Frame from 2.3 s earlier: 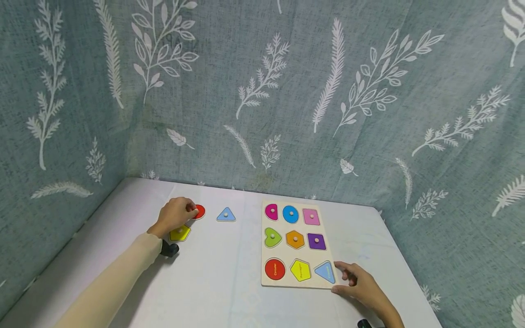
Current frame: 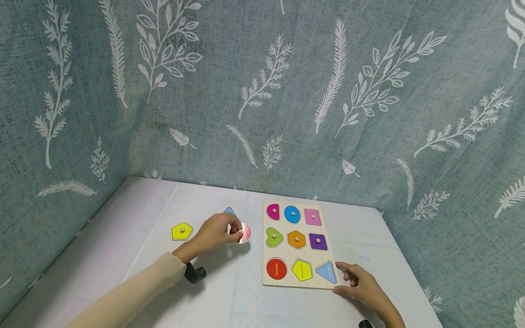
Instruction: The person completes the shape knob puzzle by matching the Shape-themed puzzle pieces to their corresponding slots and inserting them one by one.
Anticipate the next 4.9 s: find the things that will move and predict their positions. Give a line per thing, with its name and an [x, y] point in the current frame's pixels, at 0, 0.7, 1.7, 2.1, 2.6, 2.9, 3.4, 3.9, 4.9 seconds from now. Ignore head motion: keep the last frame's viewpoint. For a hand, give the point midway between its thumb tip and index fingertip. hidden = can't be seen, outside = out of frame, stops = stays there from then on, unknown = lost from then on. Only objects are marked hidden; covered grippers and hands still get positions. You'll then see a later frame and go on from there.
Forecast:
red circle puzzle piece: [241, 232] [261, 247] [279, 263] [278, 266] stops
left hand: [233, 234] [253, 247] [273, 262] [272, 265] [271, 268] [271, 267] [250, 245] [210, 232] [175, 232]

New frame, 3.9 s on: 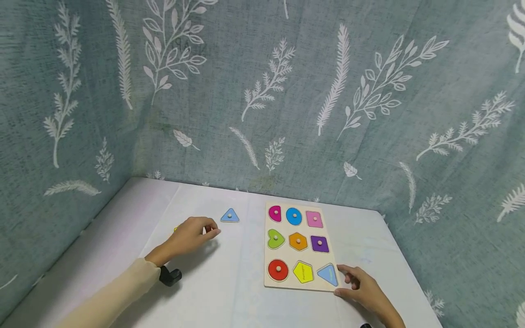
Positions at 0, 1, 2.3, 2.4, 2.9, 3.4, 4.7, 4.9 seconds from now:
yellow pentagon puzzle piece: [176, 230] [187, 231] [190, 231] [192, 231] [205, 231] [220, 234] [258, 241] [265, 244]
left hand: [213, 232] [177, 232] [184, 229] [185, 229] [198, 230] [213, 233] [250, 240] [255, 243]

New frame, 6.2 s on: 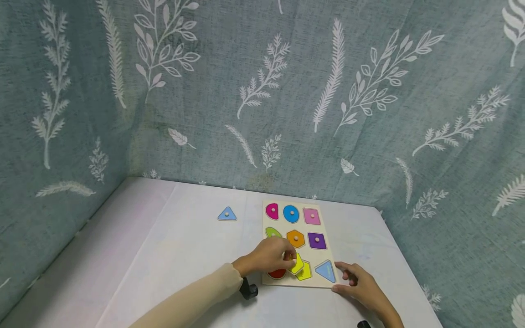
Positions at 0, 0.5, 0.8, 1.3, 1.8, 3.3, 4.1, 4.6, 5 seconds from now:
yellow pentagon puzzle piece: [295, 263] [301, 269] stops
left hand: [287, 262] [292, 266] [296, 266] [297, 269] [294, 267] [231, 214] [223, 213] stops

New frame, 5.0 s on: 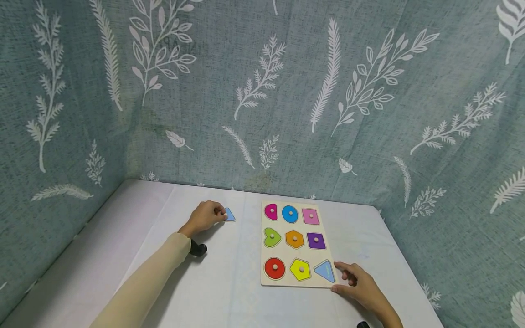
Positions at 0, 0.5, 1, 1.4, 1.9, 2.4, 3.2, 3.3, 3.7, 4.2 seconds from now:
light blue triangle puzzle piece: [227, 216] [232, 215] [243, 220] [258, 227] [277, 235] [296, 242] [316, 260] [318, 261] [320, 266] [326, 269]
left hand: [220, 216] [225, 215] [235, 219] [249, 226] [267, 234] [287, 243] [307, 258] [308, 260] [311, 263] [316, 266]

